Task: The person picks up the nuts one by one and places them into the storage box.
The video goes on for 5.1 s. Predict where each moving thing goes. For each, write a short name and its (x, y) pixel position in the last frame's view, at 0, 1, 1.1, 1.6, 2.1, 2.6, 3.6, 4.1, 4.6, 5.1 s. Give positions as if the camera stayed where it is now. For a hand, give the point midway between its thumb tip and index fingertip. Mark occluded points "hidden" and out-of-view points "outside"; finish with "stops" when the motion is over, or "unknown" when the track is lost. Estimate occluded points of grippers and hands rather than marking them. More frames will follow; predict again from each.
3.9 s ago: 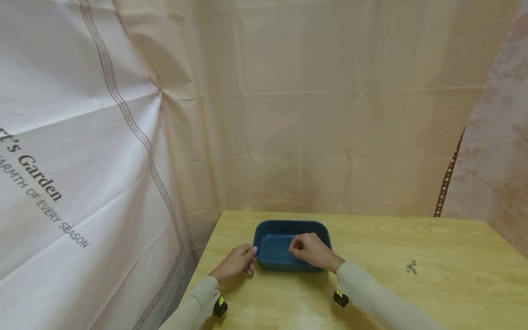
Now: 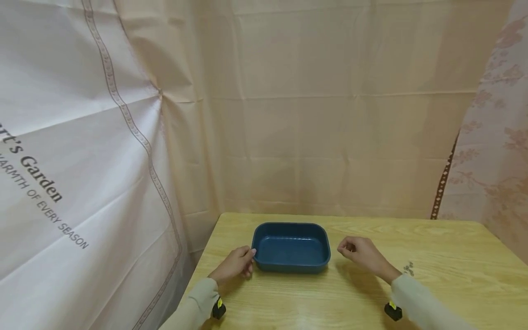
right hand: (338, 249) (368, 260) (370, 262) (385, 269) (399, 278) (405, 280) (423, 293) (421, 284) (411, 275) (410, 277)

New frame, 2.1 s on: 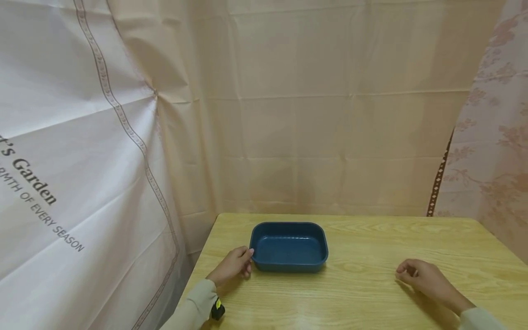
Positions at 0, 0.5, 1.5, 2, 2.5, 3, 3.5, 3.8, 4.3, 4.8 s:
right hand: (396, 275) (402, 278) (419, 290) (417, 281) (407, 272) (407, 274) (409, 277) (408, 275) (408, 274) (406, 266)

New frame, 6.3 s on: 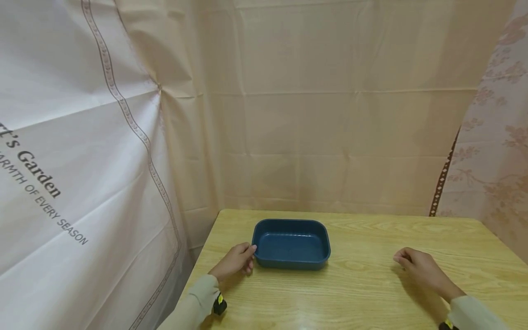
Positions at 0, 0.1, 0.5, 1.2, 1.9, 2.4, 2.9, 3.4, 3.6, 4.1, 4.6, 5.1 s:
small metal nut: hidden hidden hidden (377, 254) (370, 252) (365, 250) (361, 249) (355, 248) (353, 247) (349, 246) (341, 244) (334, 242)
right hand: (395, 257) (394, 257) (387, 256) (378, 255) (371, 253) (365, 251) (361, 250) (356, 248) (353, 248) (349, 246) (342, 244) (334, 242)

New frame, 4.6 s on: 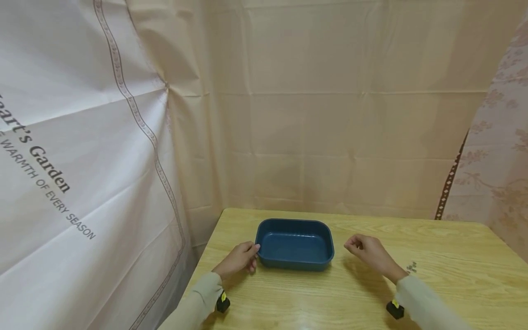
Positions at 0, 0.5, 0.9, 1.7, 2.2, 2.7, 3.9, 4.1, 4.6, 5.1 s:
small metal nut: (345, 246) (338, 243) (332, 242) (321, 240) (313, 242) (310, 245) (309, 249) (309, 249) hidden hidden
right hand: (346, 246) (338, 243) (333, 242) (322, 241) (315, 242) (310, 246) (309, 250) (309, 250) (313, 248) (320, 246)

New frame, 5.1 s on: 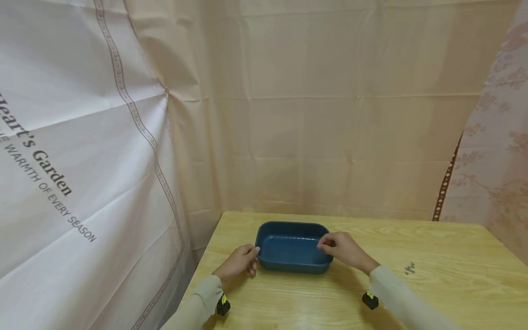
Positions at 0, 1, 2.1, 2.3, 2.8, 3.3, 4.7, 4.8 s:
right hand: (319, 247) (346, 250) (385, 259) (392, 261) (407, 263) (410, 266) (409, 271) (410, 272)

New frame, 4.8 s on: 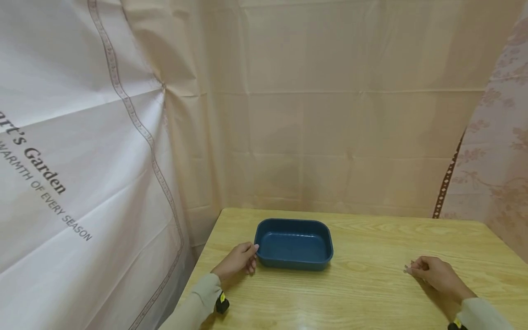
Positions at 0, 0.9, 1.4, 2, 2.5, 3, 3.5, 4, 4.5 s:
small metal nut: hidden (416, 273) (417, 273) (419, 273) (424, 275) (425, 275) (417, 266) (412, 263) (404, 258)
right hand: (410, 270) (418, 274) (421, 277) (422, 276) (425, 276) (427, 272) (420, 269) (412, 265) (405, 260)

